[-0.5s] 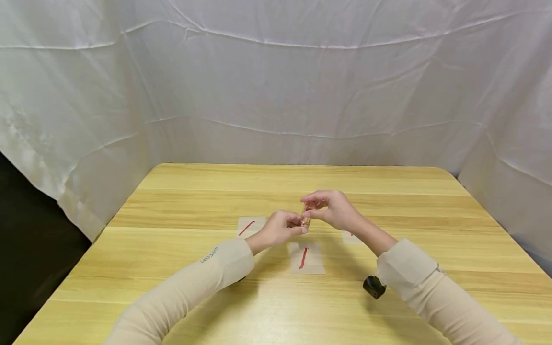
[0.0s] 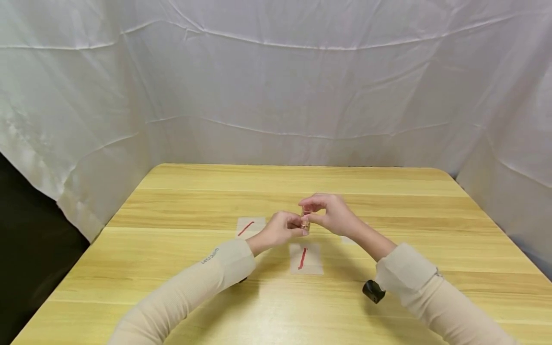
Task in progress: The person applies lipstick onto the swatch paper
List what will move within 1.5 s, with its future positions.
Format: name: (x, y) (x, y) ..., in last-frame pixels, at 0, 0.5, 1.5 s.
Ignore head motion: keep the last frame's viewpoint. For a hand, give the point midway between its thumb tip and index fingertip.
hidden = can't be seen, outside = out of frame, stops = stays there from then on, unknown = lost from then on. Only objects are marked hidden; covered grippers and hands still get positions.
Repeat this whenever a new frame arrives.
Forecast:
gold tube of red lipstick: hidden (303, 219) (304, 208)
clear lipstick cap: hidden (305, 210) (306, 198)

